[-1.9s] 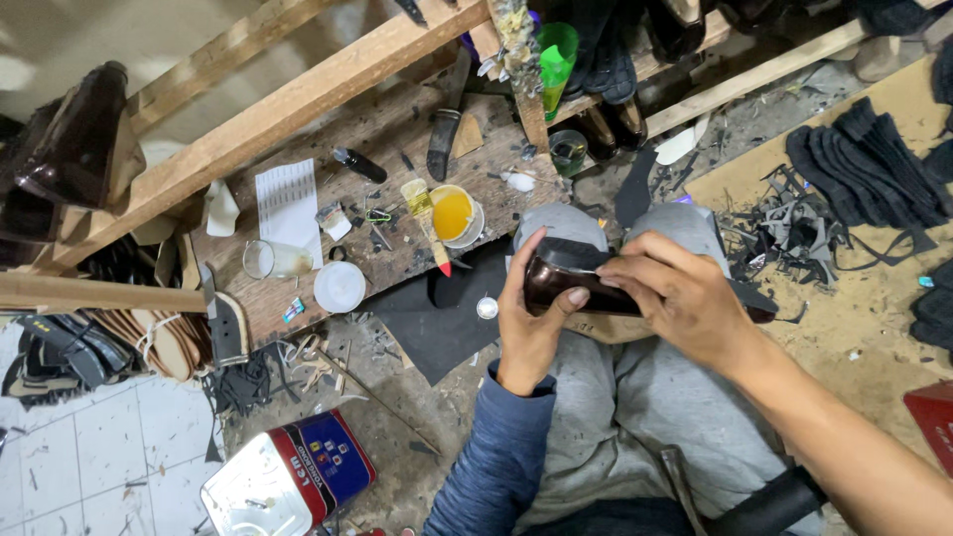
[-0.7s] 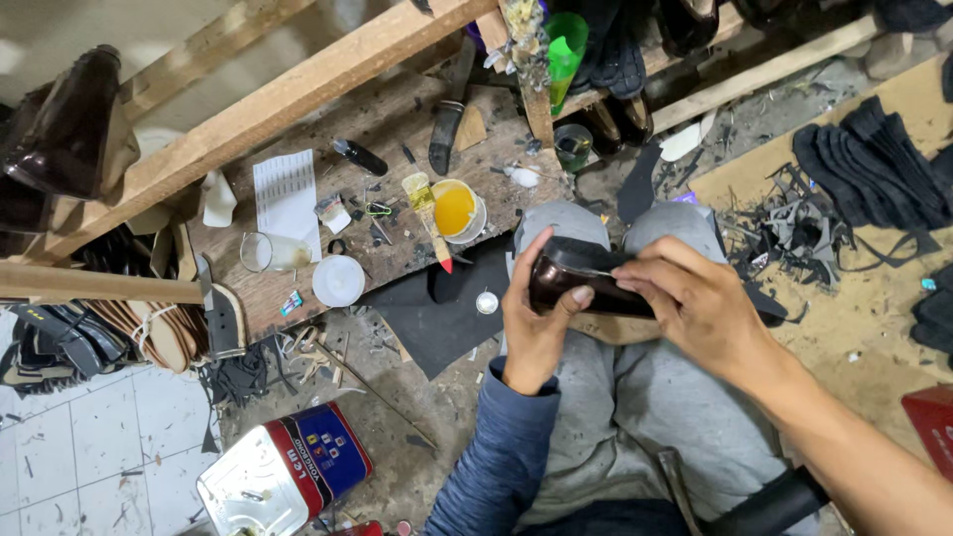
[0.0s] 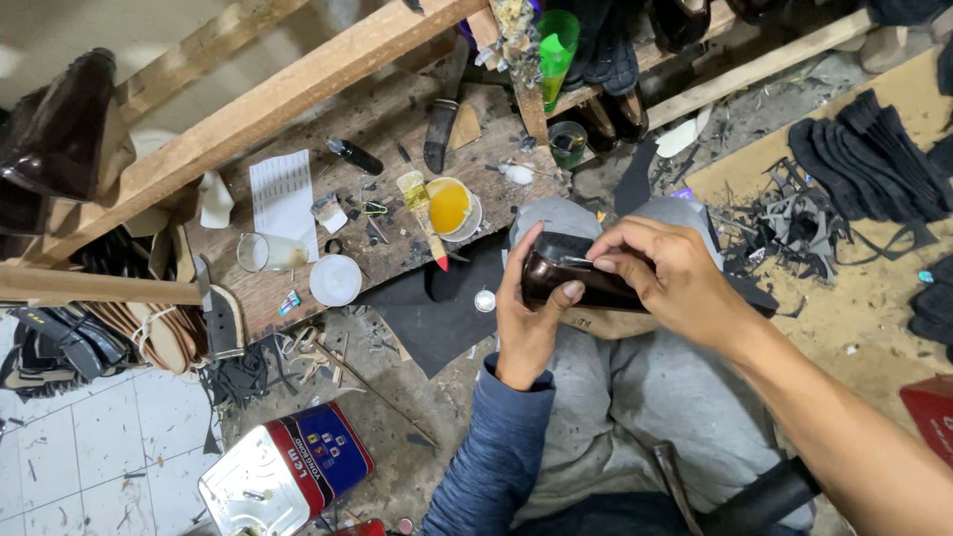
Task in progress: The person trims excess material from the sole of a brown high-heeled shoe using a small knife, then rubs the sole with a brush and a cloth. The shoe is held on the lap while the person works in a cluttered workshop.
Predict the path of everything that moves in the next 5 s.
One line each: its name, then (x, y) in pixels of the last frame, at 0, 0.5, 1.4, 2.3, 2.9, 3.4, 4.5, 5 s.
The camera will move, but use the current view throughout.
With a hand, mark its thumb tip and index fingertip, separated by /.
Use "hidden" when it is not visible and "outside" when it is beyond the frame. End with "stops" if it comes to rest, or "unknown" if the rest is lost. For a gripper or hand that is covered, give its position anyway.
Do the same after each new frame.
right hand: (603, 261)/(596, 250) (598, 260)/(598, 254) (606, 270)/(606, 258) (607, 280)/(598, 255) (601, 259)/(591, 257) (611, 269)/(604, 260) stops

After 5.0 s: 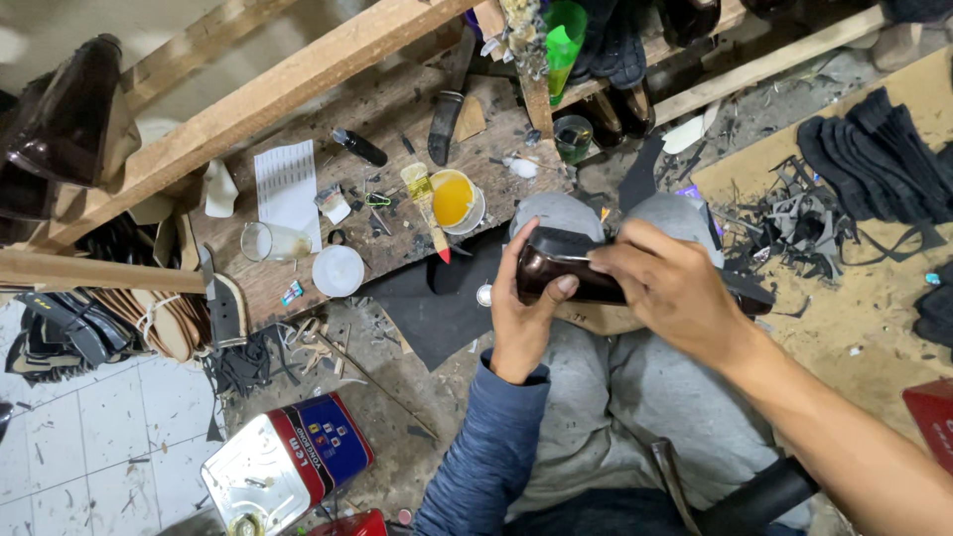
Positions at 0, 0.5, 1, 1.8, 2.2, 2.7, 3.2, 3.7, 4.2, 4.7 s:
glossy brown shoe with black sole: (628, 278) (628, 277) (627, 277) (626, 277) (630, 280) (626, 279) (626, 281) (627, 281) (581, 331) (592, 366)
thin metal tool: (575, 258) (584, 261) (578, 255) (578, 238) (581, 263) (582, 248) (582, 258) (600, 245) (661, 271) (667, 292)
left hand: (576, 280)/(537, 222) (578, 280)/(538, 222) (578, 281)/(538, 221) (577, 278)/(538, 220) (577, 283)/(539, 223) (577, 283)/(537, 222) (578, 283)/(538, 222) (578, 282)/(538, 221) (565, 272)/(552, 219) (596, 310)/(596, 260)
right hand: (614, 268)/(603, 256) (613, 271)/(602, 258) (603, 256)/(598, 246) (599, 235)/(600, 236) (608, 269)/(602, 255) (608, 257)/(598, 235) (627, 264)/(597, 249) (614, 253)/(613, 240) (676, 276)/(666, 257) (669, 305)/(672, 269)

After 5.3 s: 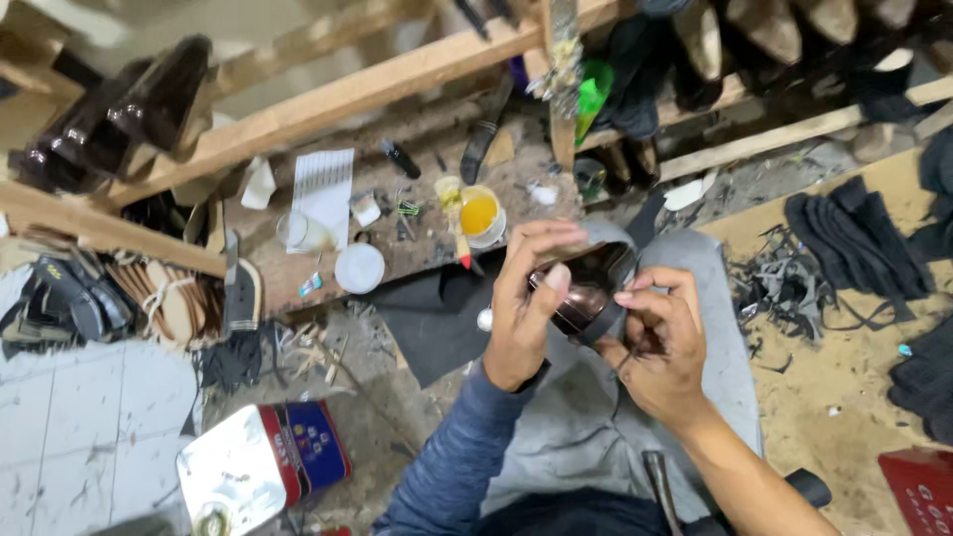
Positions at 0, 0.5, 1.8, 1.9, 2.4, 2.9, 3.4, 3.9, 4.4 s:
glossy brown shoe with black sole: (584, 292) (545, 287) (571, 289) (590, 302) (581, 307) (611, 276) (661, 268) (663, 267) (663, 259)
thin metal tool: (631, 295) (604, 298) (762, 241) (724, 253) (534, 190) (523, 213) stops
hammer with black handle: (715, 521) (715, 521) (715, 521) (715, 521) (715, 521) (742, 491) outside outside (835, 327)
left hand: (560, 275)/(577, 240) (490, 284)/(494, 232) (472, 300)/(501, 242) (494, 305)/(527, 256) (516, 310)/(531, 281) (541, 274)/(535, 259) (588, 233)/(588, 224) (587, 229)/(585, 219) (592, 220)/(592, 214)
right hand: (594, 333)/(625, 296) (600, 314)/(606, 291) (733, 252)/(738, 234) (708, 233)/(693, 217) (521, 184)/(520, 156) (801, 501)/(771, 473) (944, 521)/(913, 470) (910, 422)/(846, 411) (774, 354)/(772, 382)

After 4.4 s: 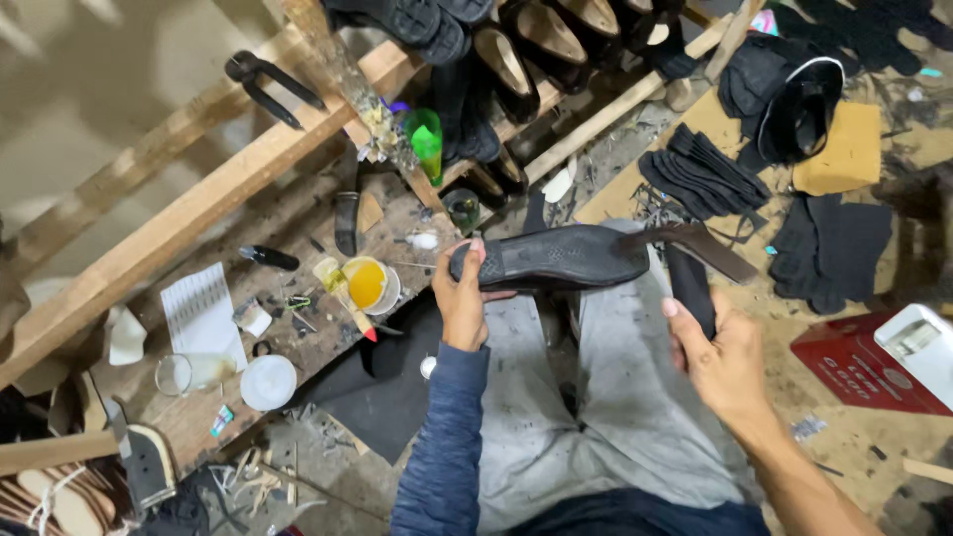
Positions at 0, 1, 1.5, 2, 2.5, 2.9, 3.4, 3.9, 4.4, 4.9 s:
glossy brown shoe with black sole: (551, 259) (547, 253) (548, 256) (550, 258) (548, 261) (550, 265) (545, 271) (537, 278) (540, 290) (536, 314)
hammer with black handle: (689, 278) (852, 250) (671, 301) (780, 343) (645, 312) (727, 307) (563, 307) (530, 309) (609, 393) (722, 431)
left hand: (476, 248)/(475, 242) (476, 219)/(480, 222) (479, 225)/(481, 221) (479, 224)/(475, 223) (476, 226)/(470, 218) (462, 239)/(472, 239) (453, 254)/(469, 253) (444, 259)/(460, 255) (427, 272)/(456, 265) (407, 282)/(464, 276)
right hand: (665, 311)/(675, 334) (845, 315)/(821, 312) (659, 328)/(668, 323) (719, 343)/(708, 340) (635, 340)/(644, 339) (708, 331)/(700, 344) (572, 320)/(583, 307) (540, 326)/(543, 301) (624, 408)/(630, 377) (697, 356)/(696, 359)

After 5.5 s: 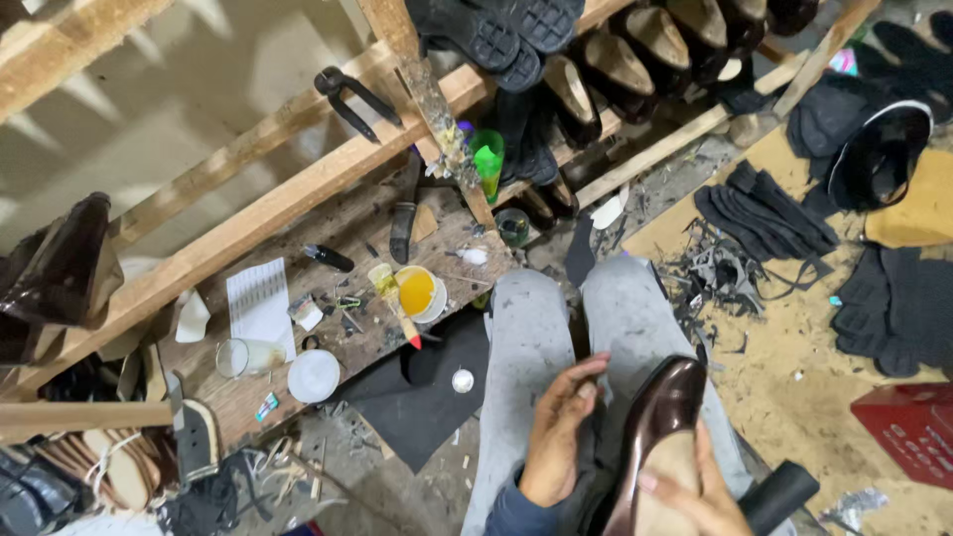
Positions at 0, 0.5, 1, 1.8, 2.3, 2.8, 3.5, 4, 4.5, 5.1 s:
glossy brown shoe with black sole: (658, 454) (585, 407) (646, 337) (590, 139) (569, 103) stops
glossy brown shoe without outsole: (70, 264) (70, 264) (70, 264) (70, 264) (70, 264) (63, 275) (307, 293) (598, 371) (597, 397) (580, 282)
left hand: (588, 391)/(603, 370) (539, 372)/(573, 366) (546, 362)/(545, 334) (533, 358)/(524, 334) (480, 341)/(460, 310) (75, 279)/outside (289, 359)/(229, 343) (558, 407)/(541, 348) (600, 376)/(587, 342) (542, 298)/(484, 233)
right hand: (650, 474)/(681, 398) (600, 439)/(651, 370) (719, 399)/(670, 340) (570, 180)/(586, 175) (638, 258)/(626, 252) (608, 339)/(599, 328) (602, 363)/(590, 326) (592, 387)/(596, 323) (605, 406)/(600, 353) (664, 249)/(608, 265)

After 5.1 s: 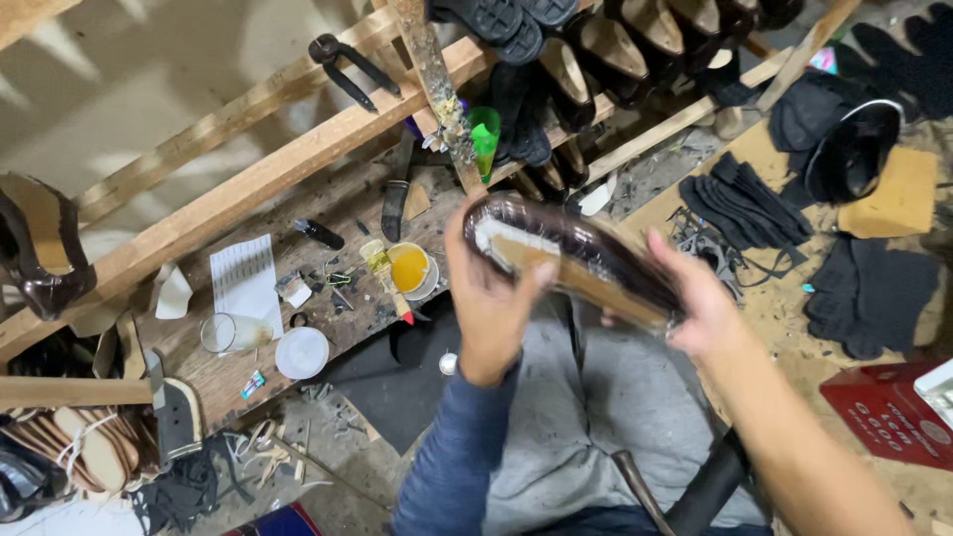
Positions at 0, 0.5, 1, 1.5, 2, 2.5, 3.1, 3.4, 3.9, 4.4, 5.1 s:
hammer with black handle: (697, 494) (697, 494) (697, 494) (697, 494) (697, 494) (697, 494) (710, 483) (759, 425) stops
glossy brown shoe without outsole: (573, 261) (588, 217) (573, 217) (575, 201) (522, 245) (529, 271) (513, 260) (515, 262) (573, 297) (586, 367) (591, 324)
left hand: (542, 269)/(485, 205) (547, 252)/(529, 217) (537, 257)/(510, 226) (529, 227)/(490, 199) (458, 253)/(441, 227) (474, 271)/(465, 248) (461, 240)/(450, 218) (463, 235)/(460, 214) (541, 308)/(542, 269) (536, 351)/(591, 358) (584, 331)/(583, 282)
right hand: (657, 228)/(601, 245) (644, 150)/(622, 168) (637, 152)/(620, 170) (644, 130)/(619, 113) (624, 264)/(600, 218) (647, 267)/(613, 250) (686, 478)/(676, 460) (679, 361)/(657, 346) (641, 327)/(647, 276) (633, 436)/(614, 408) (607, 326)/(599, 300)

